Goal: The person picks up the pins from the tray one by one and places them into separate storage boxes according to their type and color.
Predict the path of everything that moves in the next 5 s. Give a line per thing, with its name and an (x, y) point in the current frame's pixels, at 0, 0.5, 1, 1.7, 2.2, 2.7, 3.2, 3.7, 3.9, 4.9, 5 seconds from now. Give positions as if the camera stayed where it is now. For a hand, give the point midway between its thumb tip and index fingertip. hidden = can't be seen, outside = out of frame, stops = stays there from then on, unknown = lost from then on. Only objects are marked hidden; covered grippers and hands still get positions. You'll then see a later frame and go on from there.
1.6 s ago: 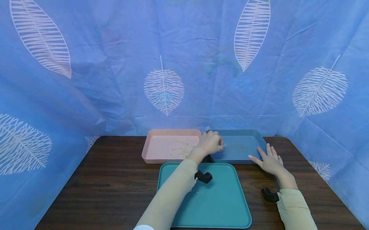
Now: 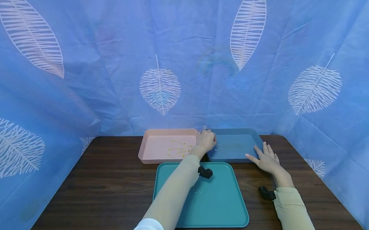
left hand: (220, 142) (220, 141) (218, 141) (209, 148) (201, 158) (193, 168) (189, 180) (187, 187) stops

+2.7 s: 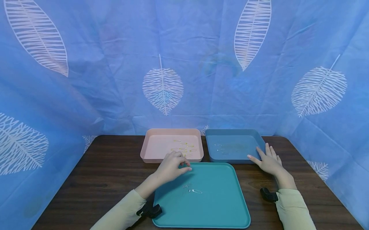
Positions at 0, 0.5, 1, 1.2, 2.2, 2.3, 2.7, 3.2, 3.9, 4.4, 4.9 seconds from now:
silver paper clip: (186, 187) (186, 187) (187, 186) (186, 186) (190, 185) (190, 185) (191, 183) (191, 183) (193, 183) (198, 172) (206, 166)
left hand: (195, 169) (191, 180) (188, 187) (188, 188) (188, 187) (188, 186) (191, 184) (192, 184) (192, 183) (199, 174) (205, 167)

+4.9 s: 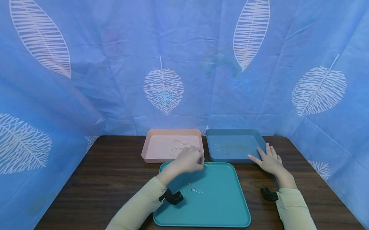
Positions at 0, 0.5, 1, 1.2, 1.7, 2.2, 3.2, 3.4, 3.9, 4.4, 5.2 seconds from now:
silver paper clip: (206, 165) (215, 158) (223, 152) (225, 150) (230, 145) (233, 145) (237, 149) (236, 150) hidden hidden hidden
left hand: (206, 167) (214, 160) (223, 154) (225, 152) (230, 147) (233, 148) (238, 151) (236, 151) (234, 149) (236, 147) (227, 153)

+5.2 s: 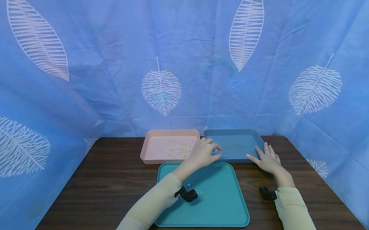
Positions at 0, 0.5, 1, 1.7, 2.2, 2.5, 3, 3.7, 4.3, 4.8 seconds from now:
silver paper clip: (189, 186) (189, 186) (189, 186) (189, 186) (188, 187) (188, 189) (188, 189) (192, 179) (202, 171) (214, 160)
left hand: (225, 153) (213, 164) (204, 174) (193, 186) (190, 188) (188, 188) (186, 189) (193, 180) (202, 171) (214, 160)

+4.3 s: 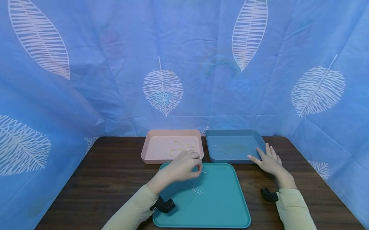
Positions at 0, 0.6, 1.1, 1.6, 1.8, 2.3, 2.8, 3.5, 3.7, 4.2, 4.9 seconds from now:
silver paper clip: (204, 172) (215, 160) (221, 153) (223, 149) (223, 148) (225, 144) (223, 137) (221, 136) (221, 136) (220, 137) hidden
left hand: (204, 172) (215, 161) (221, 154) (224, 150) (225, 149) (226, 144) (224, 140) stops

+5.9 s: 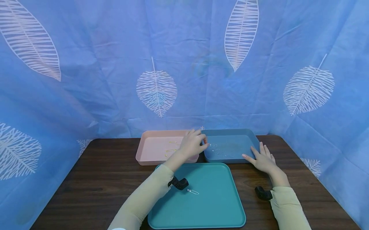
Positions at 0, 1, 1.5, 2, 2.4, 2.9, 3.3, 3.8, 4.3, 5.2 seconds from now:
silver paper clip: (189, 188) (189, 188) (189, 188) (189, 188) (189, 188) (186, 187) (187, 187) (187, 186) (192, 179) (205, 166)
left hand: (211, 144) (195, 161) (190, 173) (191, 183) (190, 186) (187, 187) (185, 187) (185, 187) (190, 181) (205, 167)

